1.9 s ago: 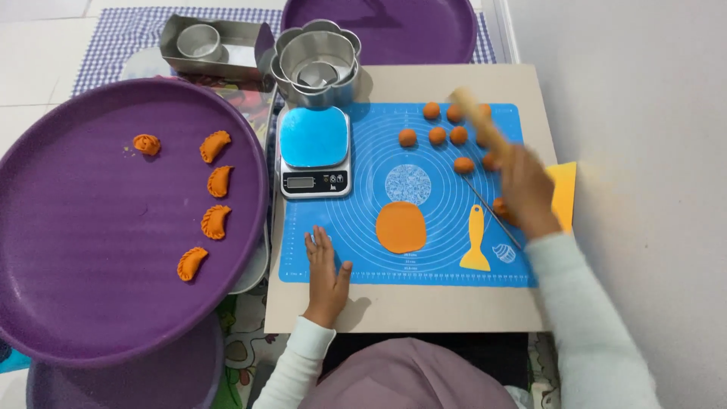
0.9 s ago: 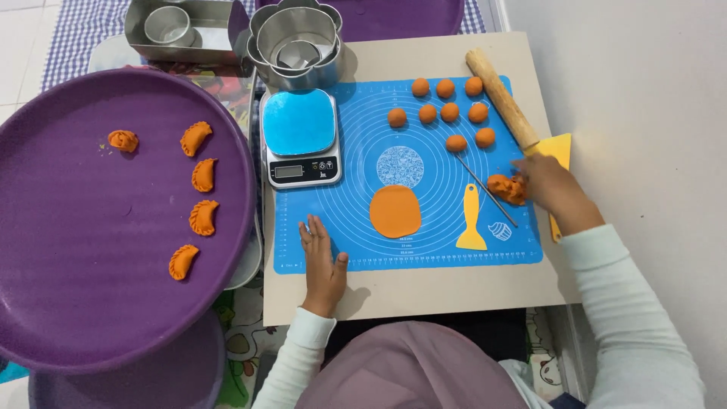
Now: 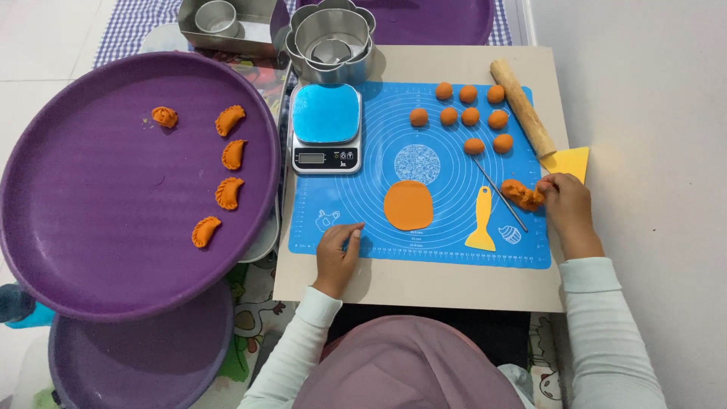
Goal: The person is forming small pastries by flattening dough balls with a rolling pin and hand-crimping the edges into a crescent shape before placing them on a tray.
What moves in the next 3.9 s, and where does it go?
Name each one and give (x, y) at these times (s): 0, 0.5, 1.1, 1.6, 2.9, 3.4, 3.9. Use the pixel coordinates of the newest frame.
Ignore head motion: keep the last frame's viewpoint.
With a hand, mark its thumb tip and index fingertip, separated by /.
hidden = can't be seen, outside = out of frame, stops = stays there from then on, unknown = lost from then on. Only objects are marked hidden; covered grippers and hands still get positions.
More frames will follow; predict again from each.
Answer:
flat orange dough disc: (409, 206) (409, 206) (409, 210) (418, 221) (406, 204) stops
left hand: (357, 232)/(365, 225) (401, 197)/(396, 171) (414, 193)/(412, 192) (405, 211)/(403, 208) (333, 223)/(311, 198) (329, 229)/(318, 209) (330, 231)/(329, 216)
right hand: (543, 181)/(538, 184) (493, 192)/(493, 181) (436, 218)/(439, 196) (433, 215)/(427, 215) (519, 201)/(522, 181) (530, 195)/(527, 191) (528, 192)/(526, 186)

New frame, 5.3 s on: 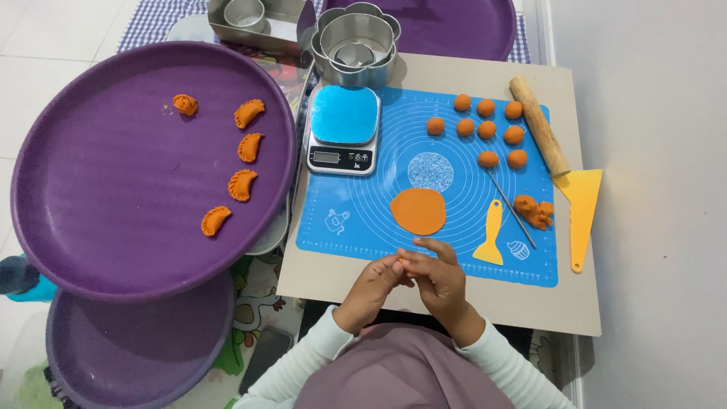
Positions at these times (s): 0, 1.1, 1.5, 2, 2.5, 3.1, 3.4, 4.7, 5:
small orange dough piece: (403, 262) (399, 265) (369, 245) (349, 236) (331, 227) (341, 232) (411, 250) (399, 259) (400, 262)
left hand: (402, 259)/(419, 266) (409, 265)/(416, 265) (368, 240)/(379, 246) (358, 239)/(361, 232) (334, 226)/(341, 223) (339, 226)/(347, 232) (401, 247)/(413, 247) (399, 255)/(415, 246) (403, 258)/(416, 255)
right hand: (406, 266)/(400, 263) (404, 290)/(393, 243) (530, 223)/(540, 210) (539, 218)/(546, 216) (543, 214)/(542, 209) (569, 218)/(575, 202) (417, 250)/(417, 242) (403, 260)/(400, 252) (399, 268)/(407, 241)

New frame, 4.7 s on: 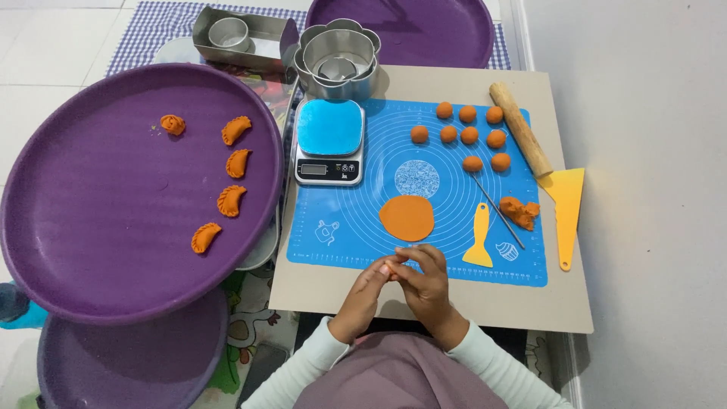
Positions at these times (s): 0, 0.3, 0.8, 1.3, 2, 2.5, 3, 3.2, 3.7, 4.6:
small orange dough piece: (389, 270) (390, 273) (396, 277) (390, 267) (403, 270) (379, 266) (391, 269) (396, 257) (395, 213) (382, 216)
left hand: (388, 266)/(404, 256) (392, 269)/(406, 265) (399, 282)/(413, 262) (390, 266)/(400, 269) (399, 273)/(413, 264) (378, 260)/(394, 264) (401, 267)/(409, 271) (397, 253)/(416, 254) (388, 205)/(410, 213) (388, 207)/(400, 221)
right hand: (393, 271)/(390, 262) (390, 279)/(396, 252) (395, 271)/(387, 268) (405, 282)/(380, 258) (402, 264)/(392, 268) (386, 281)/(377, 257) (394, 265)/(392, 261) (393, 256)/(394, 254) (393, 213)/(382, 193) (378, 226)/(369, 203)

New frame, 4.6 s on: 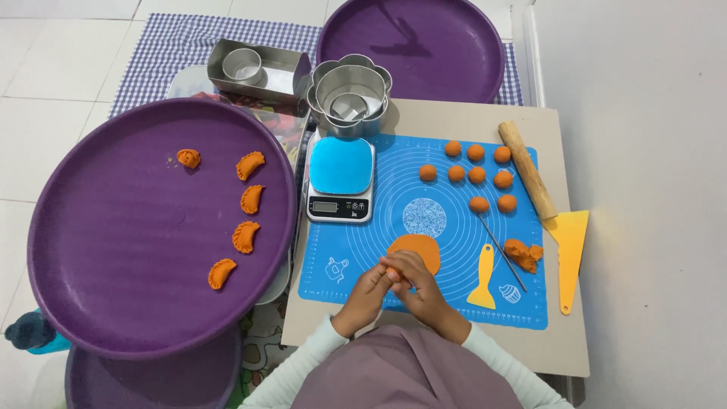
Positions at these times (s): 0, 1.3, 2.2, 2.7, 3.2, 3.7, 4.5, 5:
small orange dough piece: (393, 275) (402, 280) (409, 277) (397, 284) (414, 279) (404, 275) (395, 283) (397, 279)
left hand: (398, 269)/(409, 280) (415, 280)/(415, 283) (411, 278)/(418, 271) (399, 276)/(403, 285) (413, 280)/(422, 276) (400, 272)/(409, 271) (401, 281)/(403, 291) (398, 276)/(407, 277)
right hand: (389, 286)/(381, 258) (406, 283)/(391, 260) (413, 273)/(394, 269) (387, 295)/(381, 265) (411, 278)/(396, 277) (398, 284)/(389, 270) (392, 293)/(378, 263) (395, 284)/(388, 261)

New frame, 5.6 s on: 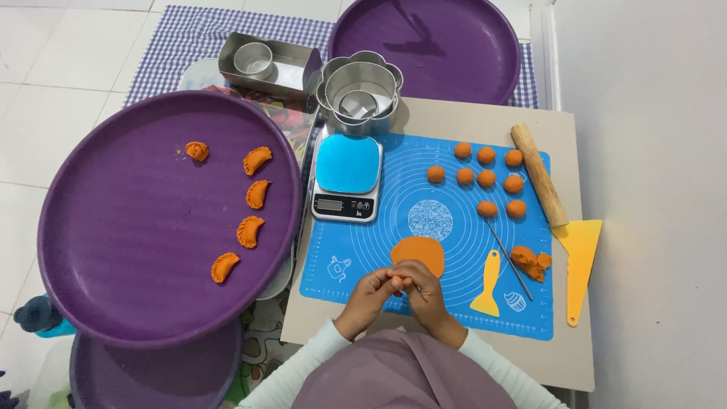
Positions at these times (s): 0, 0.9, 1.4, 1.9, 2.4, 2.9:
small orange dough piece: (399, 283) (393, 279) (397, 277) (387, 272) (401, 277) (387, 282)
left hand: (402, 279)/(408, 273) (396, 276)/(405, 279) (398, 276)/(409, 283) (379, 264)/(395, 271) (399, 278)/(406, 272) (388, 275)/(400, 283)
right hand: (400, 278)/(387, 272) (394, 279)/(382, 255) (392, 273)/(384, 270) (383, 281)/(378, 255) (398, 276)/(385, 272) (382, 291)/(373, 267)

